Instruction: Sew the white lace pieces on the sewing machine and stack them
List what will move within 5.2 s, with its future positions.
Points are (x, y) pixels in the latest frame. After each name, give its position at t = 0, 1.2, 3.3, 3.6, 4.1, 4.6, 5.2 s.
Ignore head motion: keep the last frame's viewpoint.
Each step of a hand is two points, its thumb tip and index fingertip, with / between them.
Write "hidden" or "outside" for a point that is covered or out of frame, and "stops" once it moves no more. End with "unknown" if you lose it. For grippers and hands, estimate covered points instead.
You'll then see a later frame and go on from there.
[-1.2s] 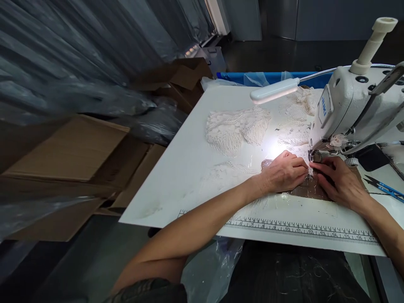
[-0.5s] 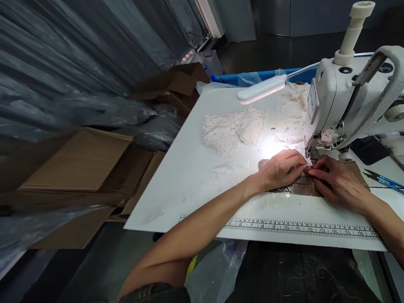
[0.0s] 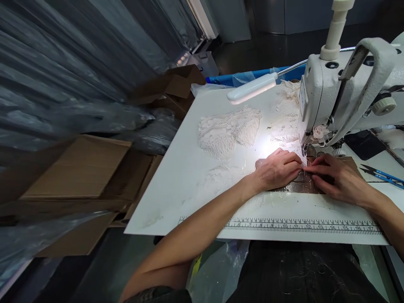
white lace piece: (295, 157) (295, 156) (289, 147) (292, 136) (290, 135) (286, 138) (286, 138)
white lace piece: (225, 181) (225, 181) (225, 181) (225, 181) (225, 181) (240, 204) (295, 190)
left hand: (301, 167)/(299, 170) (300, 175)/(298, 174) (301, 172)/(301, 151) (295, 146)/(299, 138) (281, 141)/(282, 131) (275, 188)/(269, 194) (273, 175)/(267, 177)

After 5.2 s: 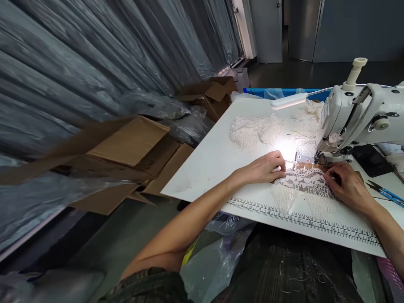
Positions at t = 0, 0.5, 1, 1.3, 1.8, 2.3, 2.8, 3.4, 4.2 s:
white lace piece: (304, 183) (311, 176) (295, 171) (289, 175) (295, 174) (297, 175) stops
left hand: (286, 171)/(280, 173) (300, 172)/(303, 164) (301, 168)/(302, 156) (294, 172)/(294, 155) (295, 170)/(292, 155) (295, 171)/(291, 154) (297, 172)/(292, 155) (296, 172)/(292, 153) (308, 177)/(309, 173)
right hand: (324, 174)/(326, 176) (332, 168)/(337, 165) (305, 165)/(311, 161) (311, 168)/(310, 166) (316, 173)/(308, 167) (317, 173)/(308, 167) (316, 183)/(305, 180) stops

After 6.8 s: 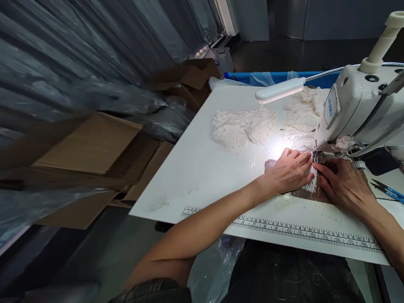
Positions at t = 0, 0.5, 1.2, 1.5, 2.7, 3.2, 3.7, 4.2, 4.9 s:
white lace piece: (304, 169) (300, 165) (303, 163) (304, 163) (305, 167) (304, 164) (304, 165) (303, 164) (304, 159)
left hand: (313, 172)/(309, 162) (305, 144)/(304, 141) (310, 179)/(305, 180) (313, 177)/(308, 177) (309, 180)/(307, 182) (309, 183)/(307, 183) (308, 183)/(305, 184) (303, 190)/(304, 186) (302, 188)/(306, 178)
right hand: (320, 175)/(313, 167) (324, 178)/(314, 168) (333, 187)/(322, 178) (318, 182)/(317, 183) (322, 193)/(308, 192) (323, 179)/(313, 169) (323, 180)/(311, 172) (323, 182)/(311, 176) (320, 176)/(311, 166)

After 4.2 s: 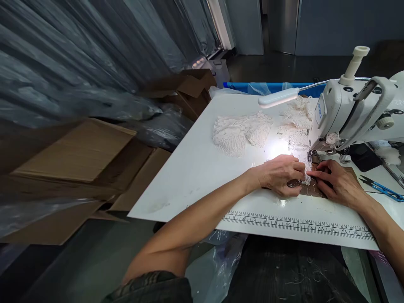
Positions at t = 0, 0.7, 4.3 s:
white lace piece: (299, 163) (300, 159) (289, 146)
left hand: (300, 186)/(300, 183) (299, 184)/(302, 176) (258, 164)/(261, 165)
right hand: (317, 179)/(306, 174) (315, 173)/(306, 165) unknown

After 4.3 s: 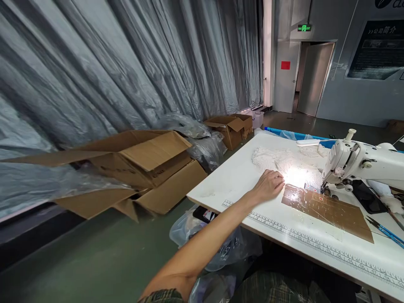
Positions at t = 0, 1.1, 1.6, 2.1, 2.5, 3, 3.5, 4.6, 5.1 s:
white lace piece: hidden hidden hidden hidden hidden hidden hidden (276, 167) (310, 224)

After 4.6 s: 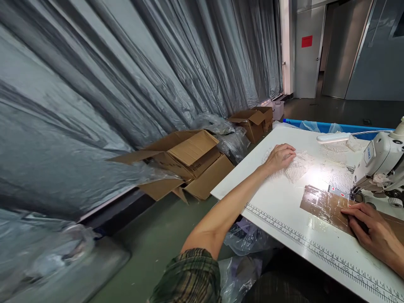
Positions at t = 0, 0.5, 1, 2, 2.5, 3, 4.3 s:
white lace piece: (294, 165) (335, 245) (348, 220) (352, 220) (358, 223) (355, 219) (329, 213)
left hand: (294, 155)/(294, 157) (350, 244)/(355, 234) (350, 206)/(351, 200) (337, 184)/(336, 183) (342, 196)/(350, 198) (345, 206)/(339, 206) (328, 208)/(325, 190)
right hand: (349, 216)/(340, 213) (354, 244)/(354, 250) (370, 218)/(368, 216) (363, 210)/(365, 215) (370, 217)/(367, 210) (367, 208)/(372, 215) (363, 213)/(347, 204)

